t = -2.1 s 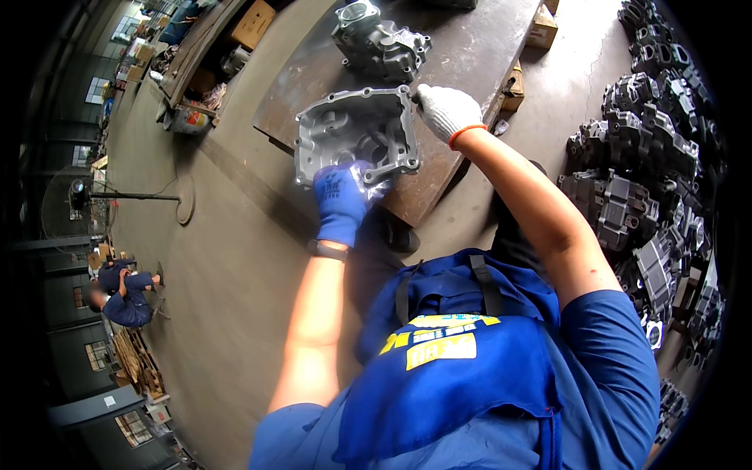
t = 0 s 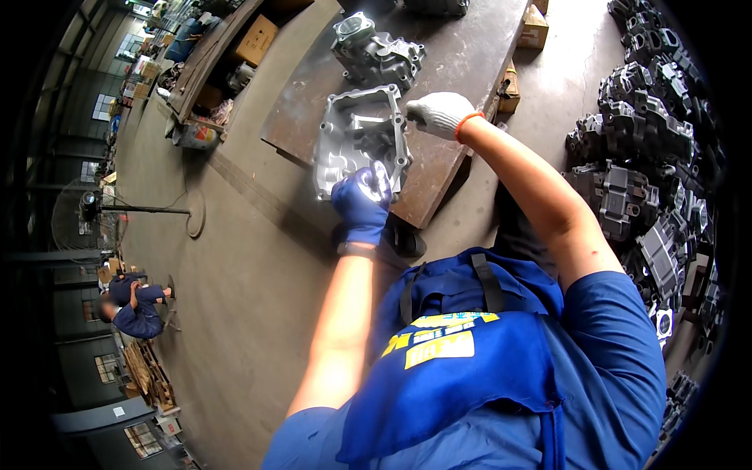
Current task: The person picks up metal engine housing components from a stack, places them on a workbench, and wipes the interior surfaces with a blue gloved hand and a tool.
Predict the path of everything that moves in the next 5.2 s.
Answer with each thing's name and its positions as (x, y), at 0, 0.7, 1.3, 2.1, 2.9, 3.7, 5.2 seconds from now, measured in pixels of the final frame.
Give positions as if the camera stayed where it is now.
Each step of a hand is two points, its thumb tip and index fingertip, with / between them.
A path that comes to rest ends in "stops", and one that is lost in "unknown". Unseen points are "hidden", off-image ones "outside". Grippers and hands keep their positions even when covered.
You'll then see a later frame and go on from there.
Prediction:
silver cast engine housing: (362, 141) (367, 149) (385, 157) (376, 131) (379, 131) (378, 134) (354, 133)
small metal hand tool: (407, 115) (411, 160) (463, 126) (430, 101) (425, 106) (431, 147) (410, 107)
left hand: (378, 164)/(376, 182) (378, 158)/(374, 172) (356, 137)/(359, 127) (380, 145)/(375, 163) (375, 143)/(371, 158) (380, 142)/(374, 156) (372, 152)/(370, 173)
right hand: (417, 121)/(416, 115) (421, 164)/(423, 163) (465, 137)/(470, 128) (440, 104)/(439, 100) (436, 107)/(433, 105) (445, 151)/(441, 148) (421, 107)/(424, 108)

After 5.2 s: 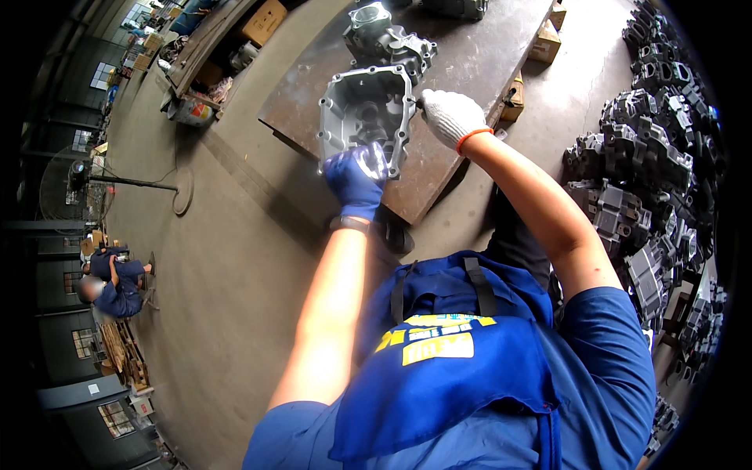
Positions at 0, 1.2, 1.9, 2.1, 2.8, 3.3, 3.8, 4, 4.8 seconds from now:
silver cast engine housing: (365, 121) (377, 130) (669, 314) (696, 351) (649, 349) (654, 336) (664, 322) stops
small metal hand tool: (418, 103) (476, 175) hidden hidden hidden hidden hidden (580, 154) (453, 118)
left hand: (375, 144)/(371, 165) (363, 123)/(362, 122) (640, 251)/(659, 228) (712, 230)/(714, 233) (435, 135)/(457, 138) (420, 150)/(441, 154) (406, 166)/(424, 163) (410, 134)/(422, 134) (372, 36)/(366, 11)
right hand: (430, 104)/(432, 106) (474, 189)/(475, 183) (667, 358)/(679, 330) unknown

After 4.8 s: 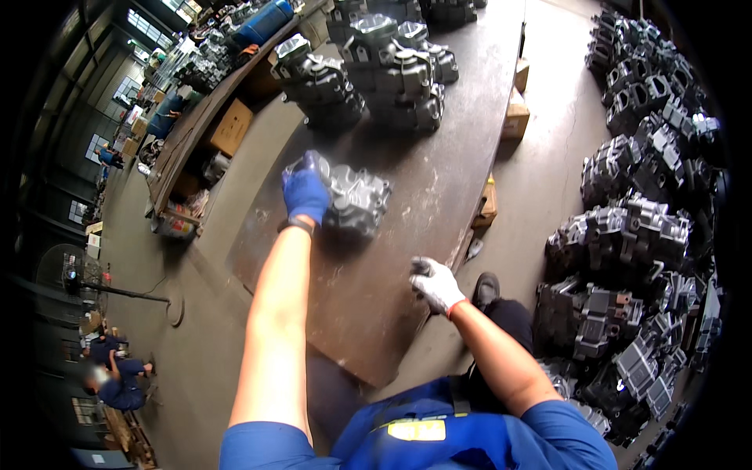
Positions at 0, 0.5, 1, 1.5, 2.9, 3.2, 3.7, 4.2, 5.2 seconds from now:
silver cast engine housing: (344, 195) (378, 238) (345, 290) (334, 318) (335, 291) (336, 290) (340, 316) (339, 304) (337, 301)
small metal hand tool: (417, 268) (427, 276) (439, 286) (454, 299) (394, 296) (389, 325) (426, 300) (388, 265) (384, 287)
left hand: (320, 183)/(310, 151) (320, 249)/(322, 233) (301, 299)/(316, 283) (356, 338)/(321, 298) (370, 331)/(363, 321) (371, 329)/(362, 317) (325, 330)/(321, 316) (348, 335)/(340, 354) (343, 333)/(338, 348)
right hand: (411, 278)/(413, 265) (388, 242)/(381, 237) (376, 293)/(395, 261) (449, 305)/(443, 308) (406, 305)/(407, 299) (402, 335)/(404, 327) (428, 314)/(431, 299) (394, 276)/(393, 263) (394, 294)/(389, 284)

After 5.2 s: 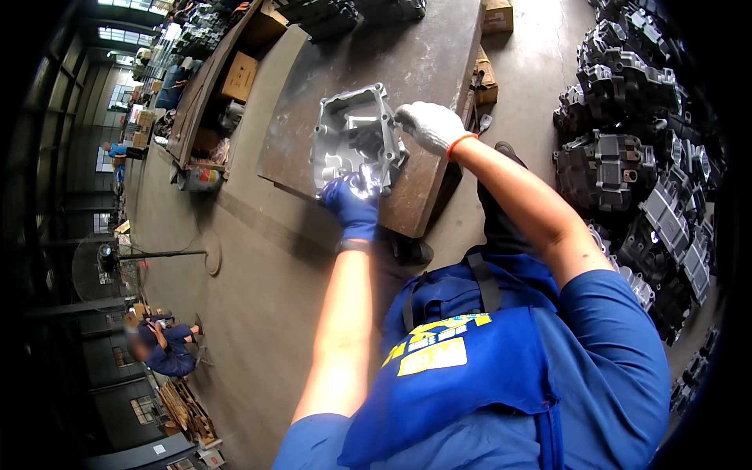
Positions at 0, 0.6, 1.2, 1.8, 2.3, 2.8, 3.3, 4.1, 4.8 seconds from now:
small metal hand tool: (396, 120) (403, 153) (437, 135) (426, 100) (423, 112) (422, 120) (424, 113) (423, 124) (443, 103)
left hand: (366, 167)/(364, 187) (367, 161)/(367, 178) (395, 144)/(396, 148) (372, 151)/(369, 171) (366, 152)/(366, 168) (363, 153)/(364, 168) (366, 151)/(367, 168) (367, 151)/(366, 167) (364, 156)/(362, 164)
right hand: (406, 123)/(400, 119) (414, 162)/(411, 151) (441, 144)/(436, 133) (436, 106)/(431, 99) (436, 120)/(429, 113) (432, 126)/(430, 121) (438, 120)/(430, 112) (436, 132)/(429, 124) (447, 115)/(443, 99)

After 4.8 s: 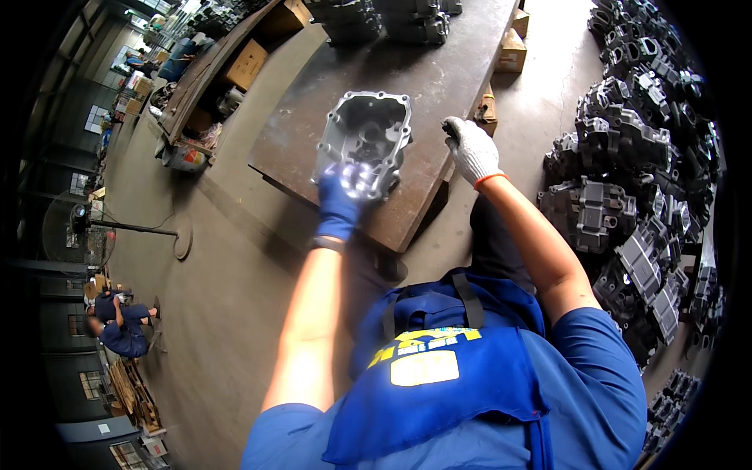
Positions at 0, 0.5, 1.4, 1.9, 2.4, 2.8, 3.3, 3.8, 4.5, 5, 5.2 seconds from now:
silver cast engine housing: (364, 143) (361, 141) (359, 141) (365, 141) (460, 167) (647, 192) (666, 231) (676, 230) hidden hidden hidden
small metal hand tool: (448, 128) (405, 96) (402, 161) (444, 183) hidden hidden hidden hidden hidden hidden hidden
left hand: (365, 165)/(361, 172) (374, 164)/(370, 185) (374, 161)/(371, 173) (394, 177)/(384, 175) (388, 130)/(392, 124) (590, 167)/(586, 151) (444, 150)/(458, 153) (412, 173)/(424, 177) (376, 163)/(392, 164) (379, 172)/(395, 177) (382, 175)/(399, 181)
right hand: (449, 139)/(448, 125) (412, 98)/(406, 94) (411, 168)/(411, 165) (440, 196)/(444, 181) (510, 215)/(510, 177) (682, 233)/(677, 215) (698, 239)/(696, 234) (713, 225)/(718, 228) (468, 46)/(465, 33) outside outside

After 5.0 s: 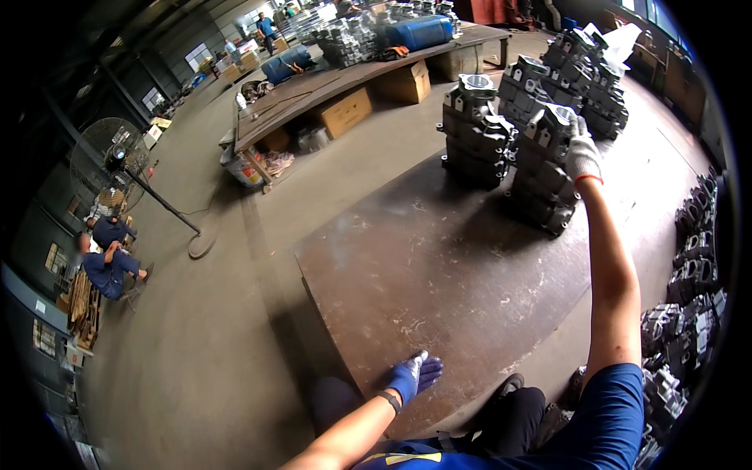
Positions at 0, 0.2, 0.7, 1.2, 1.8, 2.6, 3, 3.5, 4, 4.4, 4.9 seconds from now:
silver cast engine housing: (549, 143) (552, 150) (553, 156) (539, 218) (502, 345) (404, 376) (406, 370) (409, 371) (409, 372) (409, 382) (406, 395)
silver cast engine housing: (542, 200) (544, 203) (544, 203) (525, 268) (520, 311) stops
small metal hand tool: hidden hidden hidden hidden hidden (504, 393) (481, 366) (477, 368) (465, 388) (452, 423) (488, 373)
left hand: (426, 351)/(438, 359) (427, 355)/(439, 365) (431, 352)/(443, 361) (434, 344)/(448, 352) (433, 341)/(470, 317) (425, 412)/(423, 402) (418, 411)/(419, 399) (420, 409)/(417, 401) (427, 408)/(421, 394) (439, 401)/(428, 385) (408, 421)/(391, 423)
right hand: (573, 150)/(573, 115) (574, 127)/(564, 113) (567, 141)/(561, 133) (557, 204)/(553, 194) (547, 320)/(562, 287) (502, 396)/(503, 390) (477, 376)/(487, 369) (483, 375)/(481, 370) (470, 400)/(468, 392) (441, 443)/(444, 428) (482, 383)/(492, 371)

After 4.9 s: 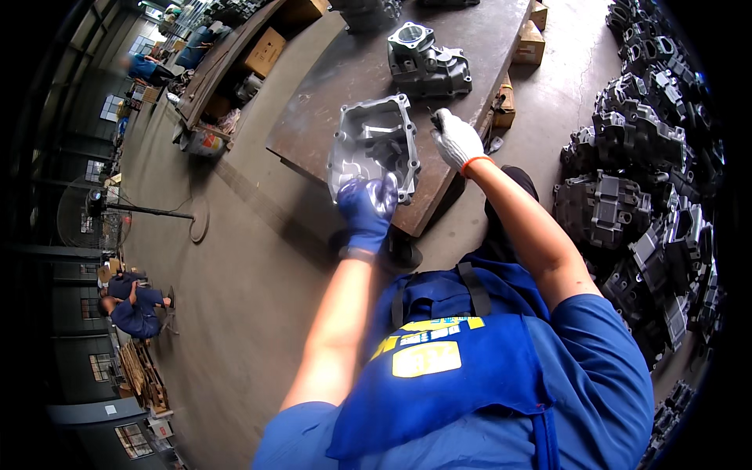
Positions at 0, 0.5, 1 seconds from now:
small metal hand tool: (436, 120) (411, 109) (417, 131)
right hand: (436, 129)/(439, 119) (417, 110)/(420, 113) (419, 139)/(421, 134)

